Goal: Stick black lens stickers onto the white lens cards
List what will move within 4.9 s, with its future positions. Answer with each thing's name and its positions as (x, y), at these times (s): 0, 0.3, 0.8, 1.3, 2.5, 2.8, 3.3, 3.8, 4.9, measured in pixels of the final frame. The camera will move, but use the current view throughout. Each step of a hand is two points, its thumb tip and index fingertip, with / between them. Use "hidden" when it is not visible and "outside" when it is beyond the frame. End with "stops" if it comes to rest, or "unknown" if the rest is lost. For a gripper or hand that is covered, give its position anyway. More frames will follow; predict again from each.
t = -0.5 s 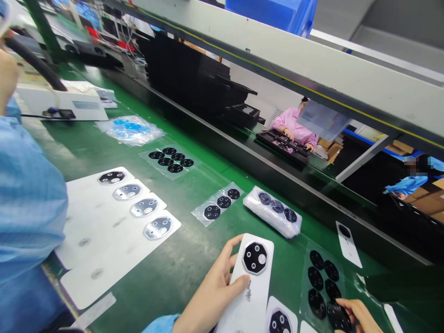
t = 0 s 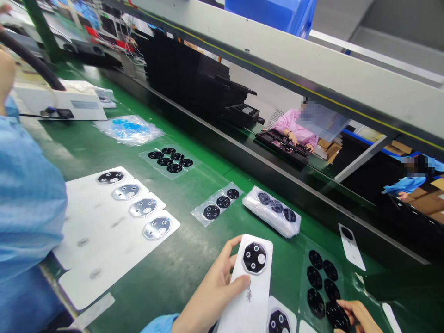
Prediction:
white lens card: (248, 289) (249, 290) outside outside outside outside outside outside outside
left hand: (258, 272)/(246, 236) (260, 273)/(248, 237) outside/(293, 280) outside/(315, 303) outside/(318, 310) outside/(318, 312) outside/(319, 312) outside/(317, 314) outside/(308, 305)

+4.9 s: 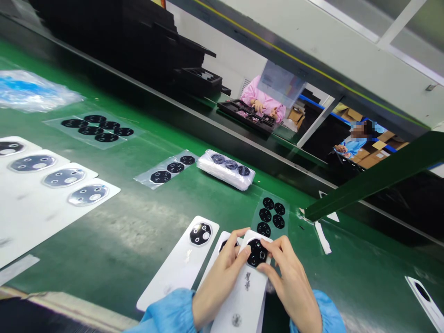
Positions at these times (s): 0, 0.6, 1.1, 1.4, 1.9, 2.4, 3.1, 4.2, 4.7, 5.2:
white lens card: (246, 282) (243, 282) (246, 279) (252, 285) (255, 291) (266, 308) (252, 332) (289, 179) (287, 184) (287, 184)
black lens sticker: (257, 253) (254, 252) (255, 250) (262, 255) (265, 259) (274, 276) (260, 290) (287, 168) (287, 177) (287, 177)
white lens card: hidden hidden hidden hidden hidden hidden hidden (251, 285) (251, 285) (261, 304)
left hand: (253, 244)/(249, 232) (253, 245)/(249, 231) (252, 244)/(248, 231) (264, 263)/(251, 229) (264, 267)/(254, 228) (267, 270)/(261, 242) (264, 253)/(253, 258) (246, 260)/(250, 251) (247, 290)/(258, 256) (248, 307)/(270, 269)
right hand: (265, 262)/(258, 242) (264, 260)/(257, 241) (275, 245)/(268, 236) (271, 251)/(265, 251) (265, 260)/(265, 252) (271, 249)/(278, 266) (265, 246)/(271, 264) (290, 182)/(288, 183) (288, 187)/(288, 184) (261, 240)/(266, 225)

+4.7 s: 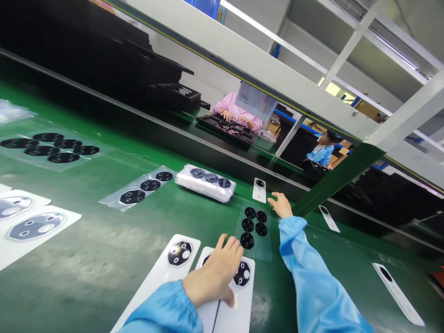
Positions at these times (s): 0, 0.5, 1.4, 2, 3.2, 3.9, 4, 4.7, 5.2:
white lens card: (236, 301) (245, 315) (226, 296) (223, 293) (222, 292) (222, 293) stops
black lens sticker: (247, 240) (247, 240) (249, 240) (249, 239) (249, 241) (259, 240) (257, 243) (228, 262) (227, 263)
left hand: (233, 306)/(242, 268) (232, 321)/(253, 277) (222, 282)/(226, 242) (219, 281)/(226, 241) (218, 276)/(223, 240) (217, 279)/(223, 242) (217, 279)/(223, 241) (217, 283)/(226, 247) (217, 282)/(226, 246)
right hand: (268, 195)/(269, 193) (246, 251)/(250, 236) (252, 249)/(249, 233) (253, 248)/(249, 234) (251, 249)/(252, 237) (263, 249)/(265, 235) (262, 252)/(264, 236) (241, 277)/(233, 255) (240, 276)/(233, 255)

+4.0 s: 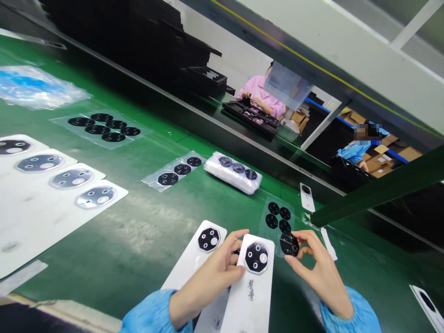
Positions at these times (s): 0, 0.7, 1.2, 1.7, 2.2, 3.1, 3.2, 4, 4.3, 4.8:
white lens card: (251, 288) (252, 290) (252, 291) (252, 291) (252, 291) (244, 293) stops
black lens sticker: (289, 244) (260, 260) (259, 261) (260, 261) (260, 261) (256, 264) (257, 264) (255, 262) stops
left hand: (247, 273)/(251, 234) (247, 278)/(253, 240) (247, 277)/(254, 240) (248, 276)/(255, 239) (251, 275)/(256, 235) (247, 253)/(250, 234) (248, 253)/(251, 235) (248, 251)/(252, 234) stops
right hand: (290, 253)/(292, 236) (269, 275)/(262, 252) (268, 274)/(262, 251) (268, 275)/(260, 253) (268, 274)/(260, 253) (260, 275)/(260, 259) (259, 274)/(260, 260) (257, 276)/(256, 253) (257, 277)/(255, 247) (268, 262)/(262, 258)

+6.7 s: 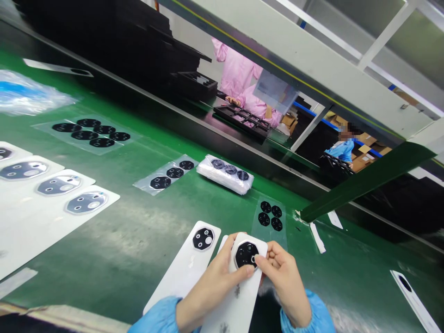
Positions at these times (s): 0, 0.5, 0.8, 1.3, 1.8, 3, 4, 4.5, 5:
white lens card: (237, 287) (240, 294) (231, 298) (273, 198) (265, 179) stops
black lens sticker: (247, 256) (251, 264) (242, 266) (271, 183) (266, 172) stops
white lens card: hidden hidden hidden (222, 282) (222, 282) (239, 280) (228, 270) stops
left hand: (255, 263)/(249, 236) (252, 250)/(248, 254) (253, 240)/(236, 253) (234, 253)/(234, 237) (215, 269)/(229, 244) (240, 265)/(246, 237) (226, 256)/(234, 229) stops
right hand: (255, 254)/(260, 260) (258, 243)/(265, 259) (253, 242)/(259, 259) (279, 204)/(282, 204) (275, 183)/(275, 181) (264, 225)/(264, 214) (265, 224)/(264, 214) (264, 224)/(266, 215) (269, 220)/(272, 209)

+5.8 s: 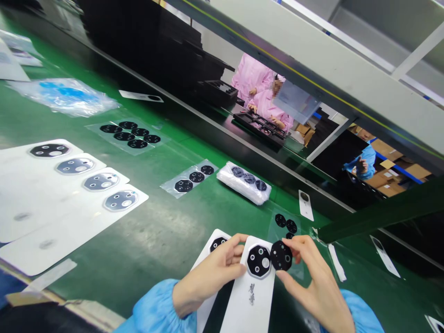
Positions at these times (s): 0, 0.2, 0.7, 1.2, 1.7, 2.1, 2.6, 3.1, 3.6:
black lens sticker: (281, 256) (267, 263) (266, 265) (265, 265) (265, 266) (262, 265) stops
left hand: (253, 273)/(258, 247) (255, 270)/(262, 249) (259, 271)/(266, 252) (260, 269)/(266, 250) (264, 263)/(267, 249) (261, 256)/(263, 245) (260, 254)/(264, 242) (263, 257)/(263, 238) (259, 255)/(262, 239)
right hand: (284, 267)/(282, 245) (272, 275)/(268, 255) (268, 277)/(265, 255) (267, 277)/(265, 256) (269, 277)/(265, 262) (265, 280)/(261, 253) (272, 272)/(263, 253) (271, 270)/(263, 252) (268, 270)/(263, 259)

